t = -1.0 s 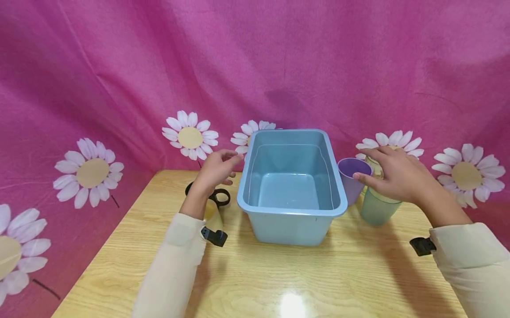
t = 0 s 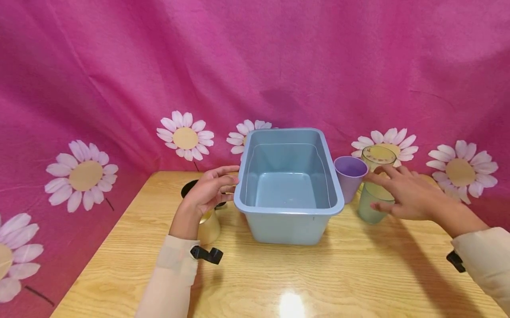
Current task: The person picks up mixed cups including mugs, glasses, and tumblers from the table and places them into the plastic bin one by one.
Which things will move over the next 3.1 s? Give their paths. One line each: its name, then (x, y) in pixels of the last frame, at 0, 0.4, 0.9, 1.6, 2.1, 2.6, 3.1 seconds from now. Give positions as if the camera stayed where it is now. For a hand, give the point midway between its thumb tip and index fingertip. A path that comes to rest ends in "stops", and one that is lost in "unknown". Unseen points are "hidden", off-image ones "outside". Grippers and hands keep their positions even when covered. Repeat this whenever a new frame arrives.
translucent teal plastic tumbler: (374, 204) (374, 204) (373, 204) (385, 203) (395, 184) (396, 157) (378, 140)
right hand: (364, 192) (365, 194) (367, 194) (378, 191) (385, 173) (382, 146) (363, 128)

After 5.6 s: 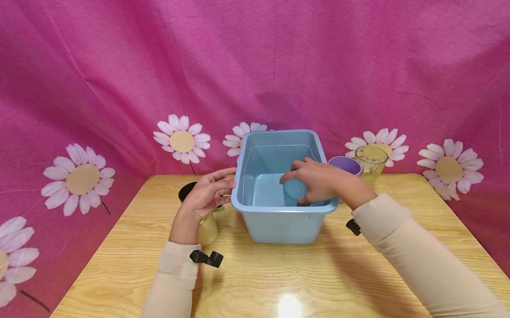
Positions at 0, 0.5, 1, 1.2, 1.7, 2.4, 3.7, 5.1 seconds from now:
purple plastic cup: (345, 167) (345, 167) (345, 167) (345, 167) (345, 167) (345, 167) (340, 181) (348, 163)
right hand: (290, 193) (292, 199) (290, 197) (288, 194) (298, 173) (331, 152) (331, 172) (343, 153)

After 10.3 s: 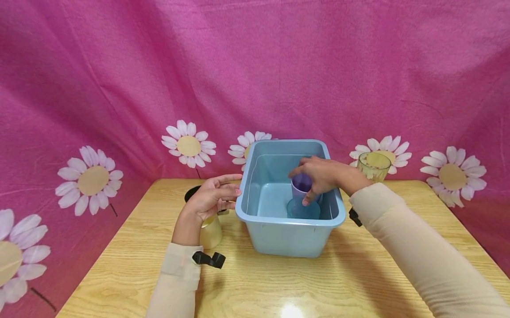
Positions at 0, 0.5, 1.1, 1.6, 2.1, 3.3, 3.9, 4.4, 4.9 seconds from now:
clear yellow-green glass: (372, 170) (372, 170) (372, 170) (372, 170) (368, 178) (368, 180) (373, 176) (377, 165) (382, 153)
right hand: (297, 190) (297, 184) (328, 160) (351, 155) (353, 160) (359, 166) (362, 162) (362, 154) (355, 143)

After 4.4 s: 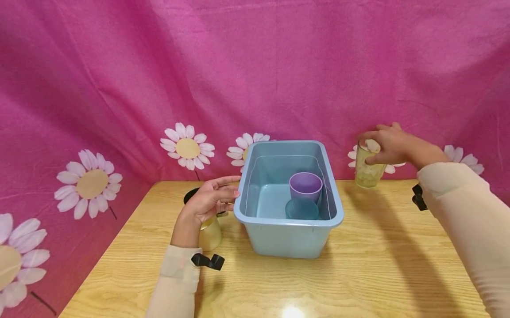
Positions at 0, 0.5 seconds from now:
clear yellow-green glass: (369, 165) (364, 154)
right hand: (360, 154) (353, 143)

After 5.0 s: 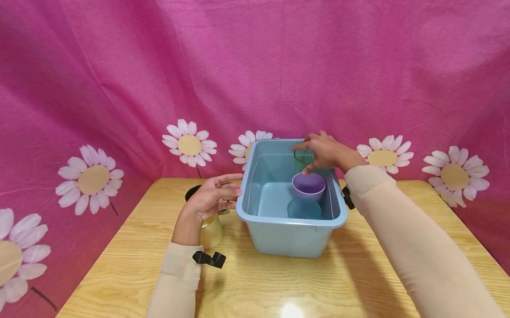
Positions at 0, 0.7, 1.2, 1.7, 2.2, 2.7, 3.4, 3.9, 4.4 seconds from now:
right hand: (300, 163) (300, 167) (300, 169) (299, 169) (299, 166) (304, 154) (328, 152) (334, 161) (334, 168)

